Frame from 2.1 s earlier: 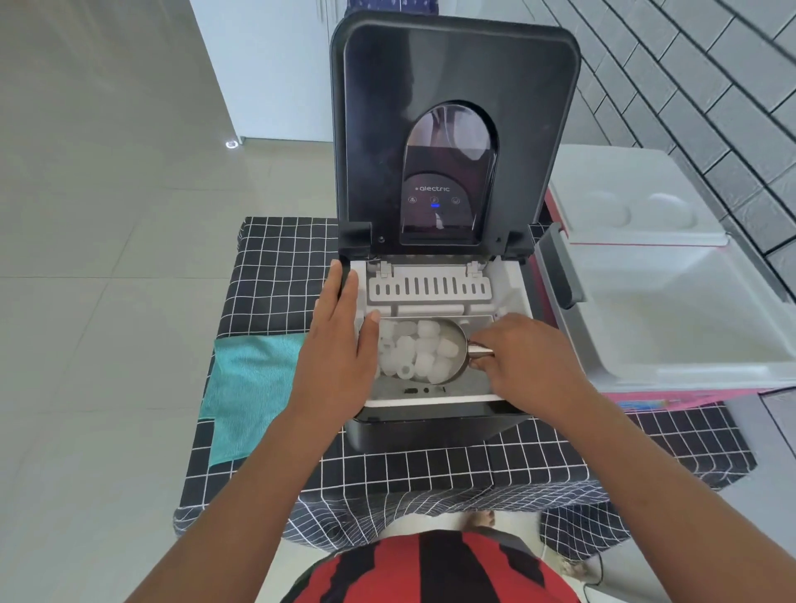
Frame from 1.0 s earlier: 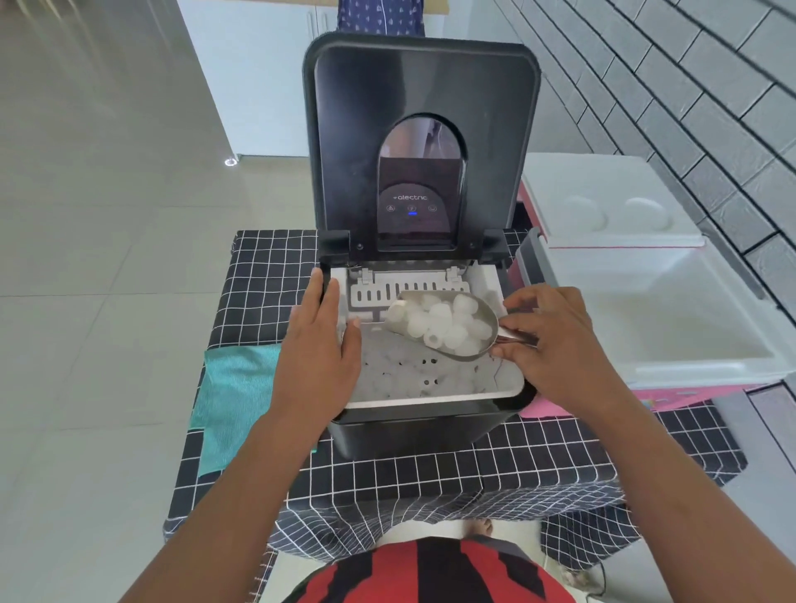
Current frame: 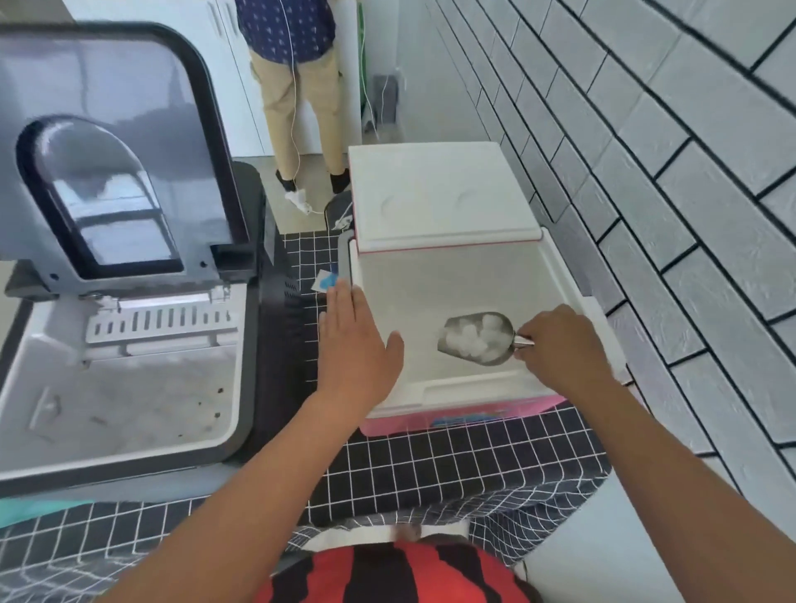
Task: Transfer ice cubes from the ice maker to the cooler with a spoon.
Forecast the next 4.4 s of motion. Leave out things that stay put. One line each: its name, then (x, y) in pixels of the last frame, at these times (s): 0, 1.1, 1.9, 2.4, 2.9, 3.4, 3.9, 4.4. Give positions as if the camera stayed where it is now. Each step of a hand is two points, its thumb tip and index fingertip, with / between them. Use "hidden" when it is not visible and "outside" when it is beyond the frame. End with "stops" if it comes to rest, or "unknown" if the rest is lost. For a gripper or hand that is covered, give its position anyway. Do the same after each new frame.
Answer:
metal ice scoop: (481, 338) (309, 283) (216, 367) (166, 412) (162, 416) (165, 406) (154, 404) (154, 397)
bunch of ice cubes: (475, 337) hidden hidden (142, 408) (136, 409) (135, 418) (135, 408) (136, 405)
left hand: (393, 324)/(348, 281) (170, 325)/(179, 282) (55, 402)/(23, 330) (46, 383)/(23, 329) (42, 383)/(19, 328) (40, 382)/(12, 329) (37, 380)/(15, 329) (34, 379)/(13, 328)
right hand: (516, 343)/(523, 346) (362, 295)/(372, 299) (159, 363)/(155, 379) (191, 399)/(202, 390) (201, 398)/(195, 393) (203, 369)/(203, 370) (200, 379)/(200, 383) (198, 384)/(192, 383)

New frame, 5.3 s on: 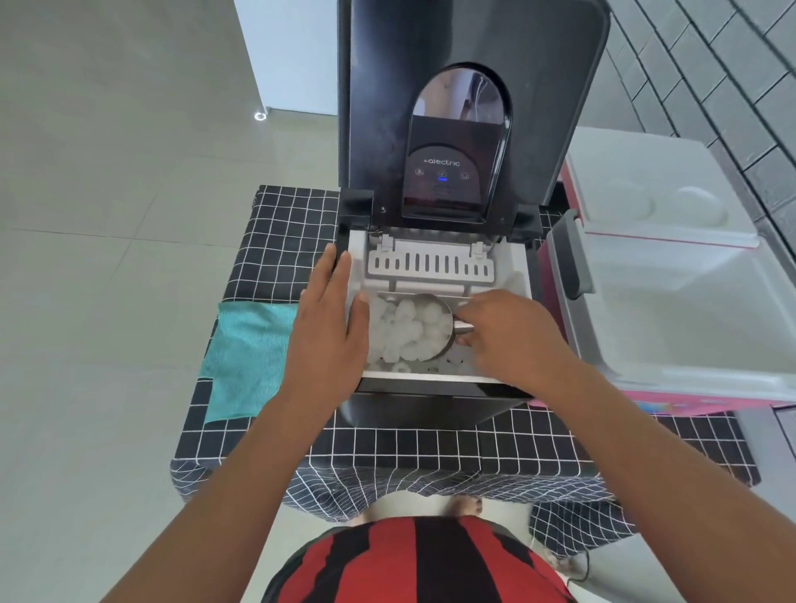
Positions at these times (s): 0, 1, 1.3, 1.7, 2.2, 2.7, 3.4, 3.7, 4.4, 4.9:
metal ice scoop: (423, 327) (470, 307) (514, 286) (594, 275) (681, 316) (670, 313) (655, 247) (515, 307) (467, 347) (446, 348)
bunch of ice cubes: (409, 329) (447, 303) (489, 283) (569, 272) (667, 315) hidden hidden hidden (419, 353) (399, 350)
left hand: (360, 292)/(344, 252) (364, 290)/(346, 253) (395, 270)/(377, 231) (509, 249)/(498, 214) (616, 301)/(579, 253) (600, 301)/(582, 254) (513, 270)/(516, 246) (388, 322)/(365, 260) (353, 305)/(336, 236) (353, 306)/(337, 238)
right hand: (459, 330)/(459, 321) (507, 325)/(509, 302) (550, 307)/(553, 292) (635, 295)/(635, 283) (722, 328)/(723, 331) (721, 340)/(721, 345) (716, 279)/(729, 296) (592, 301)/(586, 311) (484, 321)/(493, 317) (487, 343)/(484, 342)

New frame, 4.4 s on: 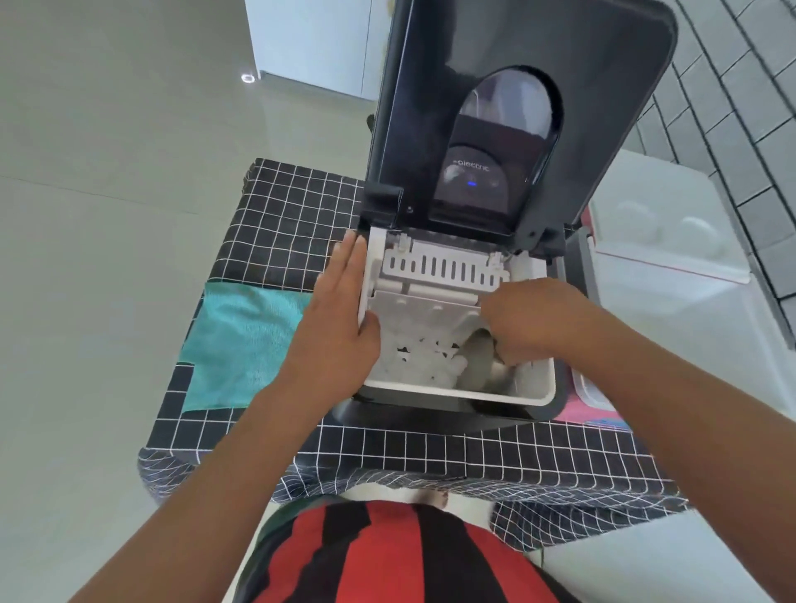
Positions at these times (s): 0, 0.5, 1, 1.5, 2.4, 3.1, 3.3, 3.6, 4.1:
metal ice scoop: (480, 362) (457, 360) (457, 364) (425, 361) (426, 348) (415, 341) (421, 333) (434, 331) (456, 327)
bunch of ice cubes: (429, 363) (409, 357) (409, 361) (407, 344) (406, 339) (404, 340) (406, 330) (415, 327) (433, 320)
left hand: (368, 308)/(359, 233) (368, 309)/(359, 235) (369, 305)/(360, 235) (370, 304)/(359, 235) (370, 304)/(359, 235) (373, 302)/(359, 235) (374, 290)/(359, 235) stops
right hand: (500, 336)/(511, 333) (501, 359)/(498, 358) (484, 360)/(502, 360) (451, 364)/(471, 363) (468, 358)/(471, 355) (454, 356)/(467, 356) (457, 343)/(465, 344) (470, 342)/(469, 335) (486, 352)/(496, 346)

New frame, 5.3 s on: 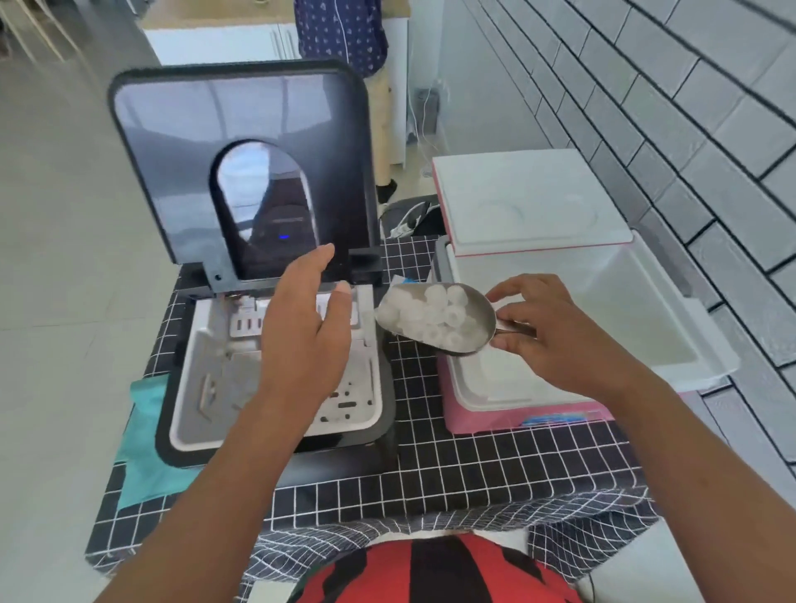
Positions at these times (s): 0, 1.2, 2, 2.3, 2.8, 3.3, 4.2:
metal ice scoop: (448, 318) (578, 290) (298, 334) (278, 349) (254, 368) hidden hidden
left hand: (340, 283)/(331, 244) (495, 311)/(464, 271) (222, 353)/(192, 297) (211, 354)/(187, 295) stops
right hand: (488, 338)/(498, 344) (616, 312)/(640, 328) (347, 309)/(343, 330) (317, 366)/(323, 373) (298, 351)/(288, 362) (299, 369)/(300, 385) (268, 370)/(261, 382)

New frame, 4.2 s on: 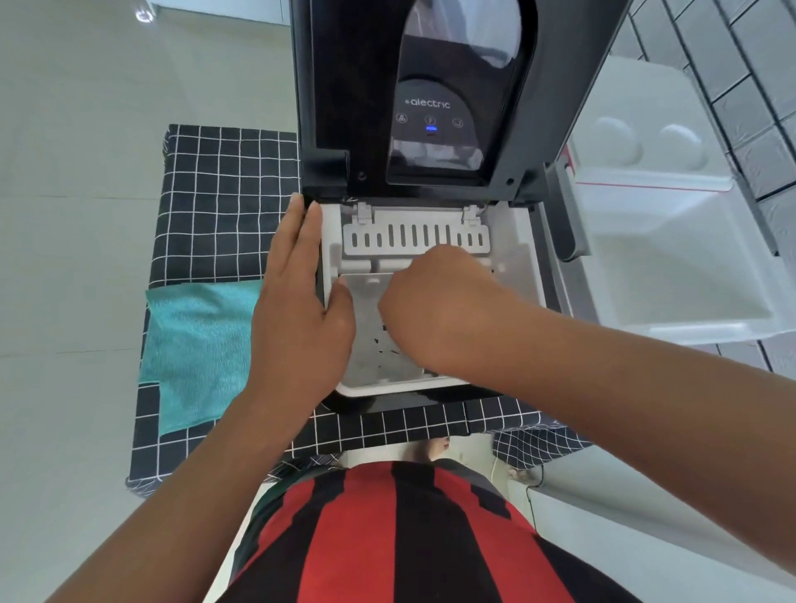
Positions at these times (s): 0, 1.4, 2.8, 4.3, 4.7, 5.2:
metal ice scoop: hidden (399, 333) (424, 311) (694, 286) (708, 260) (584, 272)
bunch of ice cubes: hidden (383, 328) (405, 317) hidden hidden hidden
left hand: (334, 281)/(310, 201) (337, 277)/(312, 197) (331, 257)/(316, 200) (592, 284)/(588, 223) (637, 243)/(642, 192) (346, 267)/(328, 213)
right hand: (422, 305)/(431, 322) (430, 341)/(448, 348) (481, 325)/(477, 320) (727, 304)/(744, 306) (738, 296)/(760, 315) (633, 298)/(644, 308)

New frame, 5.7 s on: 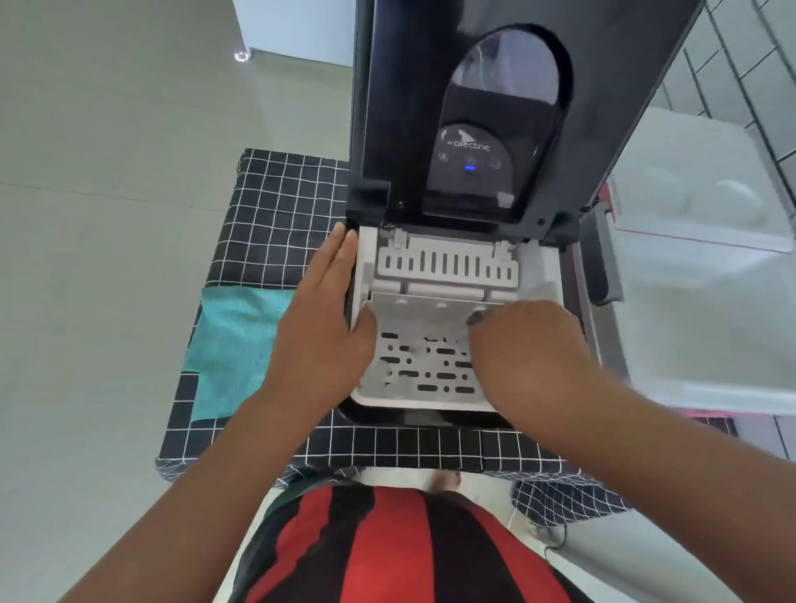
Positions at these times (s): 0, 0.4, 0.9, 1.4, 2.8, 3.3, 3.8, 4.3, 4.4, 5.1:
metal ice scoop: (476, 320) (430, 344) (464, 342) (440, 358) (412, 343) (419, 333) (435, 328) (445, 313) (446, 314) (610, 295)
bunch of ice cubes: hidden hidden hidden hidden (391, 344) (400, 338) (417, 334) (427, 319) (431, 319) (591, 296)
left hand: (372, 301)/(352, 222) (367, 304)/(349, 226) (365, 304)/(348, 227) (365, 303)/(348, 228) (365, 301)/(350, 229) (353, 280)/(351, 230) (350, 282)/(349, 232) (352, 279)/(353, 229) (350, 278)/(352, 229) (507, 263)/(508, 209)
right hand: (510, 347)/(489, 340) (458, 353)/(435, 342) (528, 330)/(512, 338) (495, 344)/(485, 347) (455, 355)/(462, 359) (471, 347)/(475, 348) (506, 342)/(517, 354) (515, 320)/(518, 330) (514, 319)/(516, 330) (674, 325)/(698, 322)

